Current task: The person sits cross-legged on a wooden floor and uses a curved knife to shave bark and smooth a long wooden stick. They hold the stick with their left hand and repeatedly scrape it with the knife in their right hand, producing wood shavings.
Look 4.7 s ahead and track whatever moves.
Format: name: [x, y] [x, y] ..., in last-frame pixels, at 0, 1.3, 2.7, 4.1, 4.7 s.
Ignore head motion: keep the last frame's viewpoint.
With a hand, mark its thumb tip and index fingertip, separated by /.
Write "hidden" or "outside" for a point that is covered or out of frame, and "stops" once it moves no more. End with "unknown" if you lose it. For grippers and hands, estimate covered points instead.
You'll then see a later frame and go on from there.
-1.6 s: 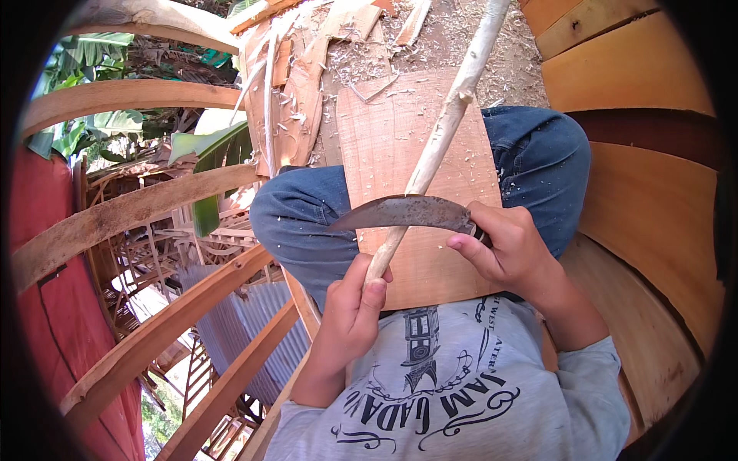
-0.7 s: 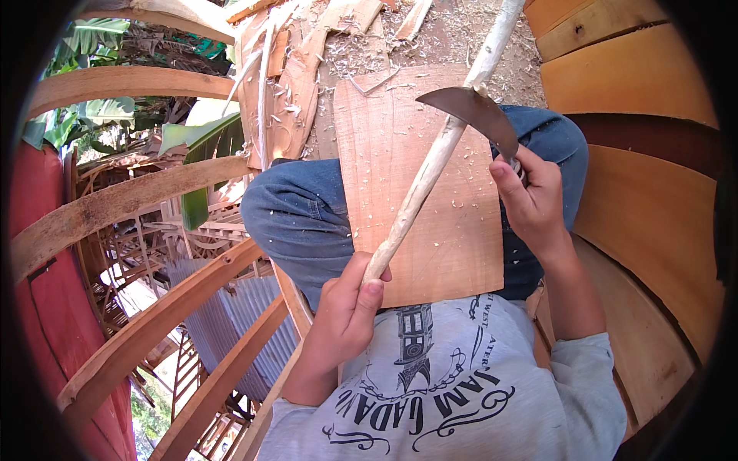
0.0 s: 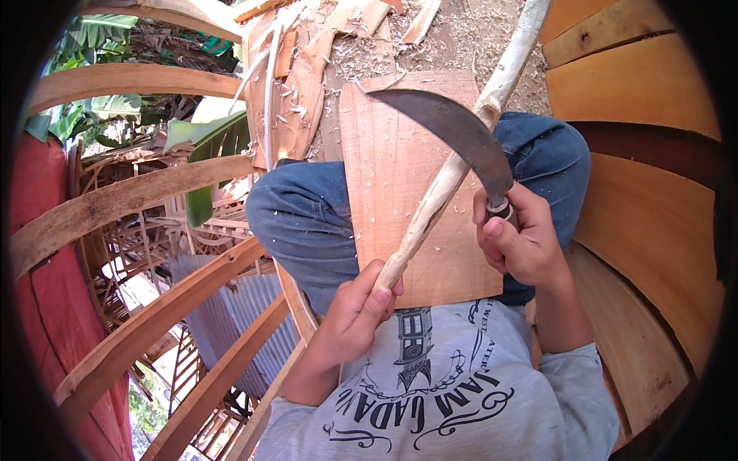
long wooden stick: [470, 144] [456, 139] [464, 129] [399, 142] [390, 142]
curved knife: [473, 141] [501, 144] [578, 121] [385, 199] [408, 151]
left hand: [385, 286]/[396, 289] [367, 285]/[377, 290] [370, 279]/[374, 287] [331, 268]/[337, 279] [328, 265]/[337, 277]
right hand: [478, 219]/[481, 220] [514, 213]/[497, 233] [543, 203]/[541, 208] [410, 211]/[429, 212] [418, 203]/[443, 206]

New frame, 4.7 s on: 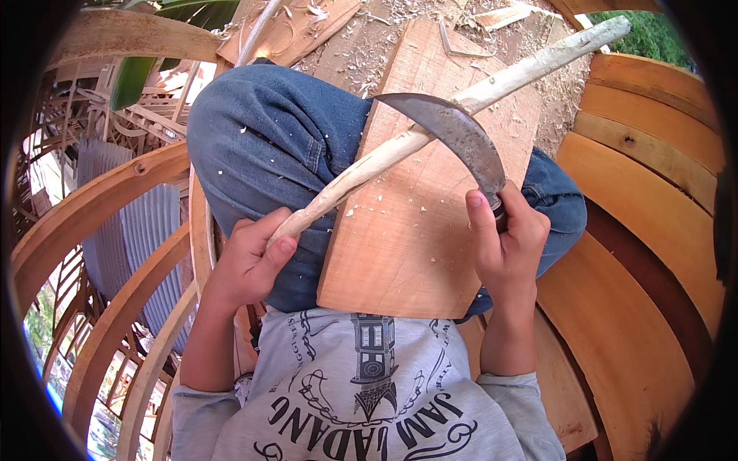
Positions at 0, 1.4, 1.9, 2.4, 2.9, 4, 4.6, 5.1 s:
long wooden stick: [450, 115] [433, 119] [420, 114] [420, 104] [422, 104] [424, 94] [424, 98] [421, 100]
curved knife: [468, 141] [474, 137] [466, 139] [474, 129] [512, 114] [437, 149] [477, 123] [473, 122]
left hand: [296, 235]/[289, 247] [293, 240]/[300, 230] [299, 247]/[295, 233] [301, 248]/[299, 217] [293, 227]/[286, 239] [296, 222]/[299, 228] stops
right hand: [449, 203]/[474, 222] [448, 222]/[456, 204] [447, 237]/[440, 211] [461, 210]/[463, 180] [462, 193]/[483, 164] [440, 227]/[441, 202] [443, 215]/[442, 192] [455, 202]/[446, 187]

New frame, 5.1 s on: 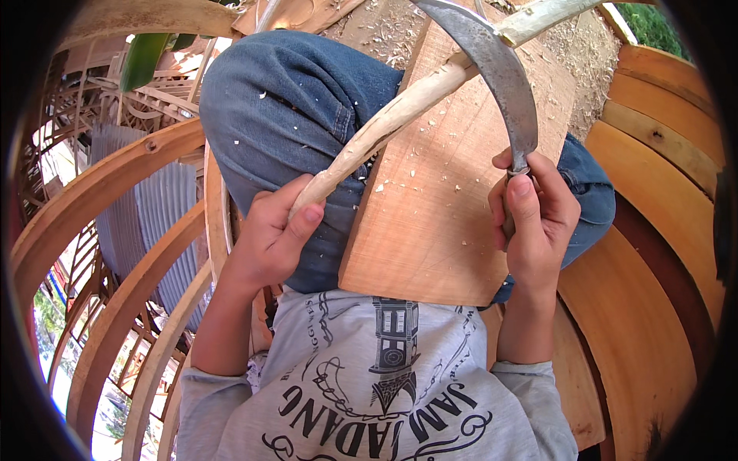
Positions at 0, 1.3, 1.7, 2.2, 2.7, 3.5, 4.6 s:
long wooden stick: [457, 73] [459, 68] [462, 61] [458, 67] [498, 100] [493, 106] [498, 104]
curved knife: [514, 99] [532, 93] [491, 120] [584, 122] [548, 109] [546, 121] [583, 96]
left hand: [321, 203]/[321, 207] [328, 203]/[324, 208] [323, 203]/[316, 214] [319, 202]/[317, 213] [343, 215]/[321, 221] [345, 213]/[326, 216] [350, 209]/[329, 213]
right hand: [494, 184]/[484, 167] [484, 186]/[486, 160] [539, 186]/[525, 168] [550, 171]/[550, 165] [541, 174]/[540, 184] [558, 165]/[559, 199] [582, 126]/[591, 169]

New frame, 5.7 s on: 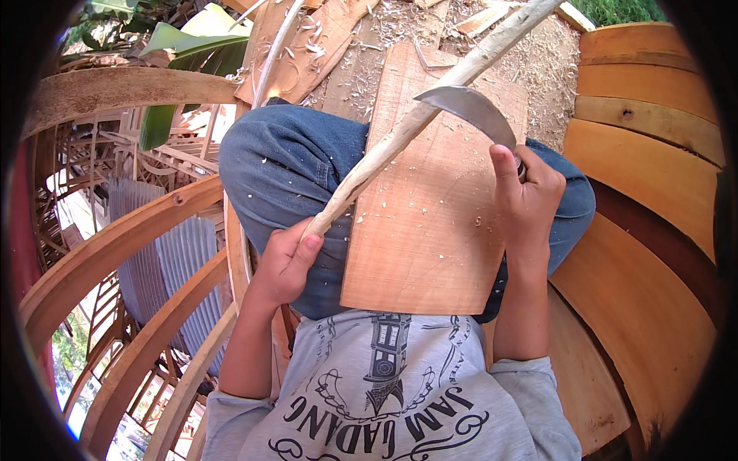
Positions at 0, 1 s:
curved knife: [482, 115] [592, 78]
right hand: [477, 146]/[507, 175] [575, 99]/[573, 140]

